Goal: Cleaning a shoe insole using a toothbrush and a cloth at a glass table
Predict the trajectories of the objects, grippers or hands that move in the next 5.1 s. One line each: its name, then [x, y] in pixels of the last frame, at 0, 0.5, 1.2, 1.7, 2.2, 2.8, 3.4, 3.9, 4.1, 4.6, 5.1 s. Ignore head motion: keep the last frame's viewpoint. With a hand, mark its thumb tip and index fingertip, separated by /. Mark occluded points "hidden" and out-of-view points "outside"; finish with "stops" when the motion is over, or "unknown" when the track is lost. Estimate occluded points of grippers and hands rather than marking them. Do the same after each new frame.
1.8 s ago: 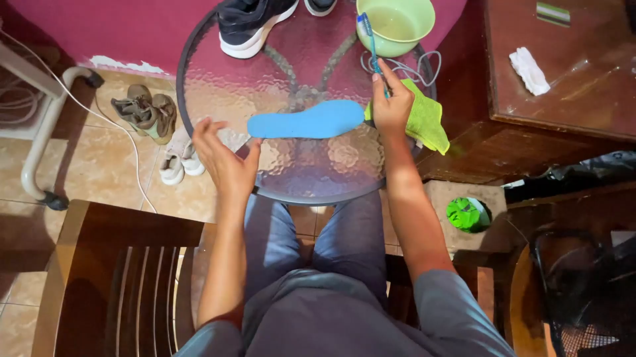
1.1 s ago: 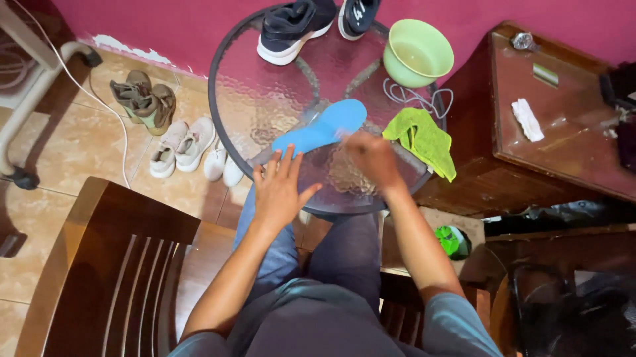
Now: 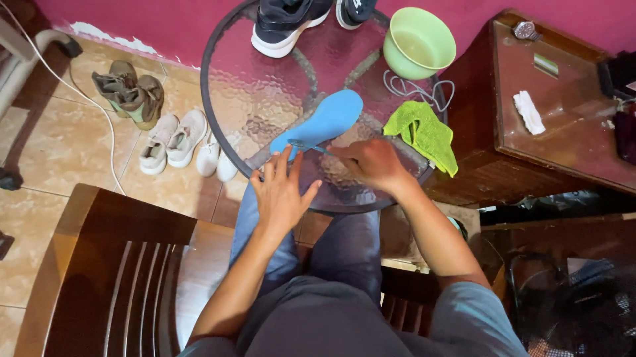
blue toothbrush: [326, 151] [346, 124] [342, 151] [366, 144] [360, 143] [375, 138] [372, 126] [371, 117] [364, 119] [348, 122] [374, 109]
right hand: [342, 156]/[331, 155] [358, 132]/[353, 131] [360, 163]/[357, 159] [370, 160]/[372, 163] [371, 157]/[368, 159] [385, 153]/[379, 144] [372, 149]/[366, 143] [375, 129]/[376, 133] [356, 140]/[345, 133] [356, 129]/[360, 135] [377, 117]/[374, 115]

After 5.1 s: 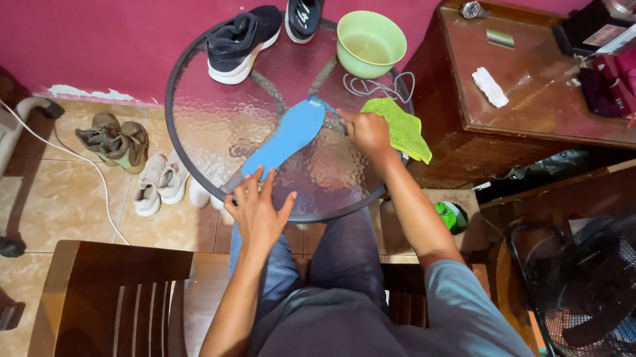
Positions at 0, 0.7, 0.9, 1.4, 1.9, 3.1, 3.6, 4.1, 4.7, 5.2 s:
blue and navy shoe insole: [286, 139] [289, 139] [290, 139] [290, 138] [289, 138] [295, 134] [232, 153] [165, 210] [114, 242] [165, 235]
blue toothbrush: [338, 114] [399, 88] [378, 99] [337, 74] [339, 80] stops
lime green cloth: [400, 129] [400, 129] [400, 129] [400, 129] [400, 129] [400, 129] [385, 126] [315, 102] [312, 145] [265, 152]
left hand: [294, 194]/[272, 174] [295, 193]/[274, 173] [297, 192]/[275, 173] [297, 193]/[275, 173] [296, 193]/[275, 173] [273, 169]/[268, 159] [192, 178]/[193, 169] [113, 263]/[102, 258] [55, 333]/[45, 335] [89, 321]/[75, 324]
right hand: [341, 121]/[339, 119] [405, 105]/[403, 89] [383, 113]/[379, 99] [339, 91]/[336, 82] [328, 148]/[320, 149] [370, 247]/[373, 198] [372, 147]/[381, 134] [295, 105]/[300, 83] [300, 154]/[288, 140] [233, 179]/[211, 167]

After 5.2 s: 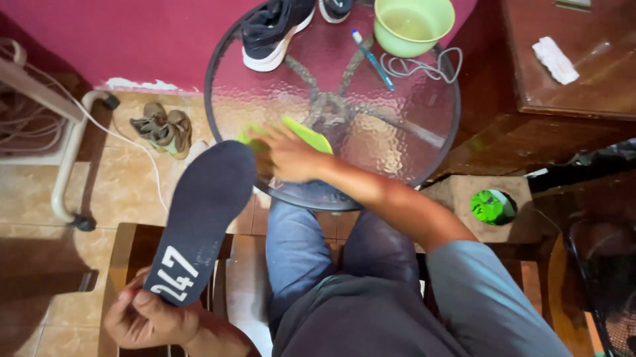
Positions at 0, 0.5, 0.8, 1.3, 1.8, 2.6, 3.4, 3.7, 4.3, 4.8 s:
blue and navy shoe insole: [202, 220] [316, 146] [317, 141] [315, 143] [314, 143] [319, 135] [317, 137] [314, 138] stops
lime green cloth: [295, 139] [424, 142] [409, 131] [339, 124] [343, 135] [332, 160] [333, 158] [334, 154] [332, 151] [334, 135]
left hand: [140, 295]/[129, 296] [280, 162]/[281, 156] [305, 177]/[306, 170] [310, 178]/[308, 167] [311, 179]/[308, 170] stops
right hand: [265, 166]/[244, 155] [447, 124]/[435, 114] [434, 109]/[422, 112] [313, 121]/[323, 117] [328, 134]/[326, 128] [319, 167]/[314, 147] [319, 161]/[313, 143] [319, 152]/[317, 138] [320, 152]/[316, 136] [325, 131]/[326, 118]

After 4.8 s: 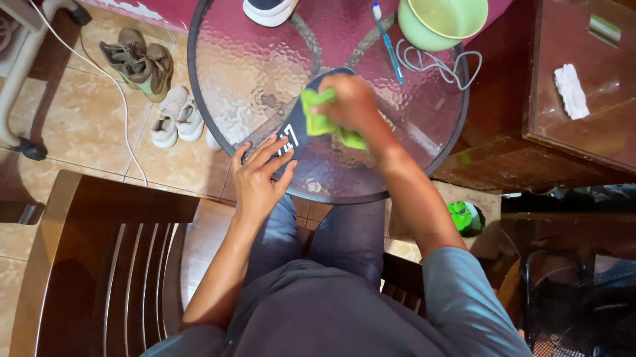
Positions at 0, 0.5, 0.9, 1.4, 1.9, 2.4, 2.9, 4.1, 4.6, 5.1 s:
blue and navy shoe insole: [301, 119] [298, 120] [305, 117] [299, 123] [296, 123] [297, 128] stops
lime green cloth: [328, 117] [326, 116] [343, 97] [312, 102] [307, 106] [407, 56] [338, 92] [341, 102] [340, 109] [347, 107]
left hand: [296, 161]/[294, 156] [295, 159]/[292, 156] [293, 159]/[292, 157] [302, 161]/[299, 150] [302, 158]/[298, 151] [299, 166]/[291, 164] [316, 155]/[310, 131] [310, 154]/[307, 134] stops
right hand: [318, 110]/[323, 96] [311, 113]/[323, 95] [329, 86]/[341, 74] [304, 90]/[298, 75] [283, 85]/[288, 67] [474, 17]/[451, 22] [301, 116]/[293, 106] [297, 112]/[293, 106] [293, 105]/[298, 106] [300, 99]/[303, 98]

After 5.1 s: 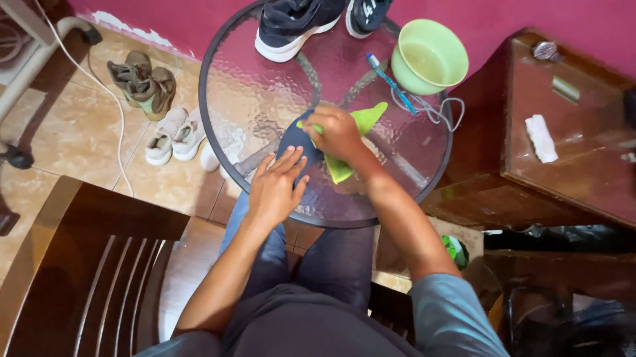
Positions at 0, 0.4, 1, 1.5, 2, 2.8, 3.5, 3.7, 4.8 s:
blue and navy shoe insole: [296, 154] [300, 154] [299, 155] [305, 171] [306, 174] [312, 171] [318, 177] stops
lime green cloth: [345, 137] [356, 127] [360, 122] [350, 128] [344, 129] [346, 127] [353, 127] [355, 123] [383, 116]
left hand: [308, 178]/[306, 159] [308, 178]/[307, 159] [319, 183]/[308, 160] [324, 167]/[311, 141] [325, 165]/[311, 142] [323, 161]/[312, 143] [346, 124]/[343, 111] [343, 108]/[338, 99] [386, 84]/[372, 81]
right hand: [303, 126]/[305, 126] [331, 98]/[331, 98] [342, 88]/[342, 91] [307, 113]/[313, 109] [304, 119]/[305, 117] [308, 112]/[309, 112] [355, 84]/[353, 79] [349, 89]/[349, 78] [381, 93]/[378, 109]

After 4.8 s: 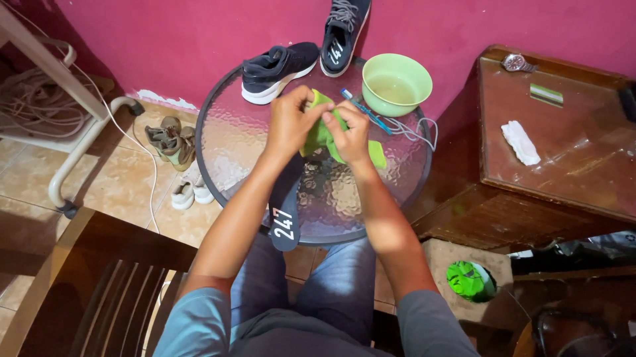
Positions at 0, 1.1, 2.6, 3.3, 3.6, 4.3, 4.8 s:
lime green cloth: [333, 132] [332, 152] [328, 152] [330, 154] [350, 152] [346, 152] [352, 155]
left hand: [330, 105]/[318, 104] [283, 187]/[278, 171] [284, 189]/[276, 171] [284, 188]/[277, 171] [284, 190]/[277, 172] [280, 174]/[275, 159] [280, 174]/[272, 160]
right hand: [324, 112]/[328, 127] [278, 163]/[277, 161] [274, 161]/[275, 160] [275, 159]/[271, 157] [296, 133]/[295, 133] [290, 144]/[286, 140] [300, 136]/[302, 137]

